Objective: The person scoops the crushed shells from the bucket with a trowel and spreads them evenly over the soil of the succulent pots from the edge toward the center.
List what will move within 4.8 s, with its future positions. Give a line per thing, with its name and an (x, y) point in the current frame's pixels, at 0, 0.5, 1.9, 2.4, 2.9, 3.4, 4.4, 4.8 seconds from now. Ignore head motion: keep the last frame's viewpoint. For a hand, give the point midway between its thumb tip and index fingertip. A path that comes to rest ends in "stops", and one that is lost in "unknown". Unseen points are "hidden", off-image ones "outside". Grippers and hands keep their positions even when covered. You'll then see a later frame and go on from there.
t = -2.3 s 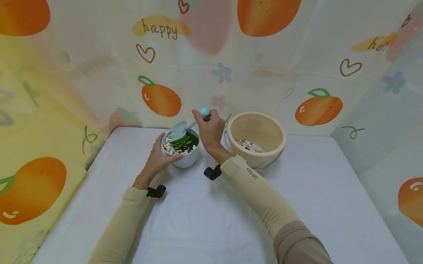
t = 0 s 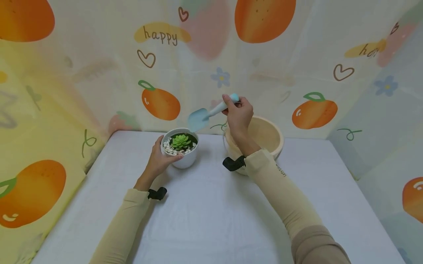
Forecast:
light blue trowel: (210, 114) (228, 105) (262, 117) (263, 126) (263, 133) (262, 135) (244, 138) (247, 141)
left hand: (171, 145) (172, 142) (200, 124) (215, 130) (223, 135) (228, 136) stops
right hand: (221, 98) (239, 86) (270, 94) (270, 106) (266, 116) (257, 122) (238, 131) (242, 133)

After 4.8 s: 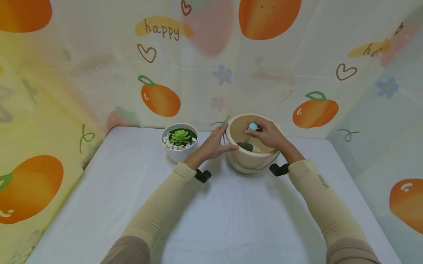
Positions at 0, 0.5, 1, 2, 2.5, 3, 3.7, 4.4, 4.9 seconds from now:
light blue trowel: (248, 139) (252, 138) (252, 138) (254, 137) (254, 136) (259, 130) (264, 130) stops
scoop of crushed shells: hidden hidden hidden (243, 144) (242, 141) (244, 134) (249, 135) stops
right hand: (243, 131) (249, 127) (248, 125) (263, 119) (269, 117) (277, 112) (283, 113) stops

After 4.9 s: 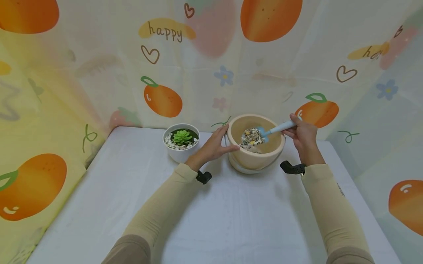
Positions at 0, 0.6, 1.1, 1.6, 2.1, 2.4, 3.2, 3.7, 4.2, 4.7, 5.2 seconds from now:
light blue trowel: (268, 133) (268, 129) (265, 126) (262, 120) (250, 115) (243, 114) (223, 117) (214, 119) (206, 122) (200, 125) (197, 125)
scoop of crushed shells: (252, 137) (252, 132) (249, 129) (245, 123) (234, 118) (227, 117) (208, 120) (199, 122) (191, 125) (185, 129) (183, 131)
right hand: (286, 114) (288, 112) (287, 109) (284, 105) (271, 98) (262, 98) (243, 102) (235, 105) (225, 107) (216, 109) (211, 110)

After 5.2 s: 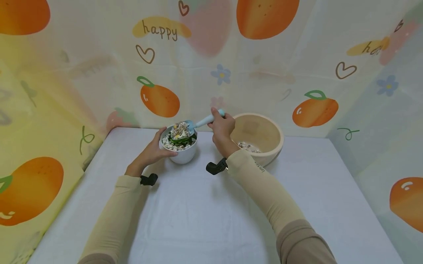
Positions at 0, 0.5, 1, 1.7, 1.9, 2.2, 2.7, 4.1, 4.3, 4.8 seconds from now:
right hand: (209, 110) (204, 109) (202, 109) (206, 112) (205, 112) (204, 112) stops

